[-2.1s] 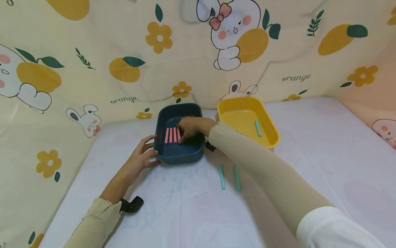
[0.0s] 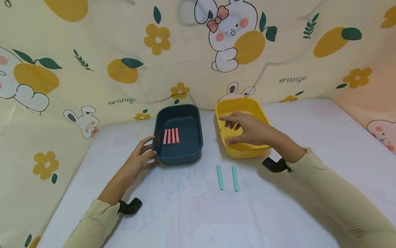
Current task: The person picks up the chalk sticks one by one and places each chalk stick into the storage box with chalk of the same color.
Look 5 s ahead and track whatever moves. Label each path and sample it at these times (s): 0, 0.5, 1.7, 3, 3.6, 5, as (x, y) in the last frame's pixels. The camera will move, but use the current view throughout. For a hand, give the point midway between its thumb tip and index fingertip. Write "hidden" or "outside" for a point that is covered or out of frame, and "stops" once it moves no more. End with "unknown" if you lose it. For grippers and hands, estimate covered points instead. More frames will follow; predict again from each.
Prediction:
green chalk stick: (220, 178) (220, 178) (220, 178) (220, 178) (220, 177) (227, 153)
left hand: (158, 144) (159, 143) (159, 143) (224, 178) (225, 178) (233, 153)
right hand: (226, 131) (254, 132) (268, 133) stops

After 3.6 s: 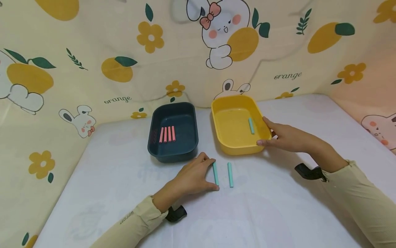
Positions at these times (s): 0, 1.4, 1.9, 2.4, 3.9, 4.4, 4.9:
green chalk stick: (215, 174) (222, 150) (231, 139) (239, 131) (242, 127) stops
left hand: (221, 175) (227, 150) (235, 139) (244, 131) (246, 128) (248, 128) (249, 123)

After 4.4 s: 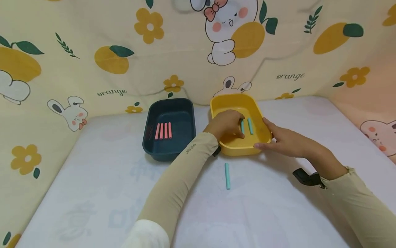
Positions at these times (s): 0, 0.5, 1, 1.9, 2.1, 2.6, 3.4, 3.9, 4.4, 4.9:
left hand: (248, 128) (249, 123) (251, 124) (244, 137) (243, 143) (239, 162) (232, 174) (233, 176) (231, 174) (232, 170)

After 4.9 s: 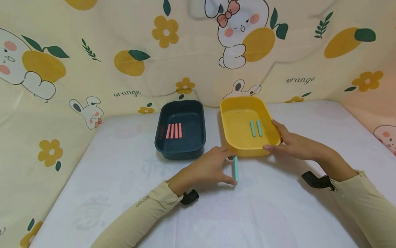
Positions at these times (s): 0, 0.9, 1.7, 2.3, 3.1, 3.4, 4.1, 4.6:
green chalk stick: (236, 169) (242, 144) (251, 127) (250, 128) (247, 127) stops
left hand: (241, 170) (246, 145) (255, 127) stops

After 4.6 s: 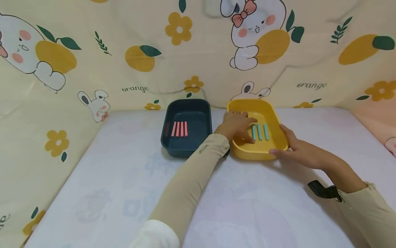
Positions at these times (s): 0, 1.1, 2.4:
left hand: (259, 131) (260, 136) (193, 122)

